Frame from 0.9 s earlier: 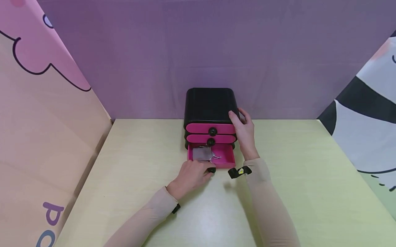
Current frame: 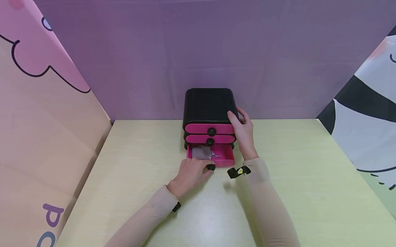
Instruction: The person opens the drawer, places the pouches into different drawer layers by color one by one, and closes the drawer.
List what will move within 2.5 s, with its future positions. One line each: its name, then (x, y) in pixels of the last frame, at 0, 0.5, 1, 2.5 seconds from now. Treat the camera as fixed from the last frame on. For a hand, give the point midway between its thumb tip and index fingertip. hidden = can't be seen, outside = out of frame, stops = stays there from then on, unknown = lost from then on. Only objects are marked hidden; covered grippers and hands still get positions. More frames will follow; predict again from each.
left hand: (220, 166) (219, 164) (219, 161) (219, 153)

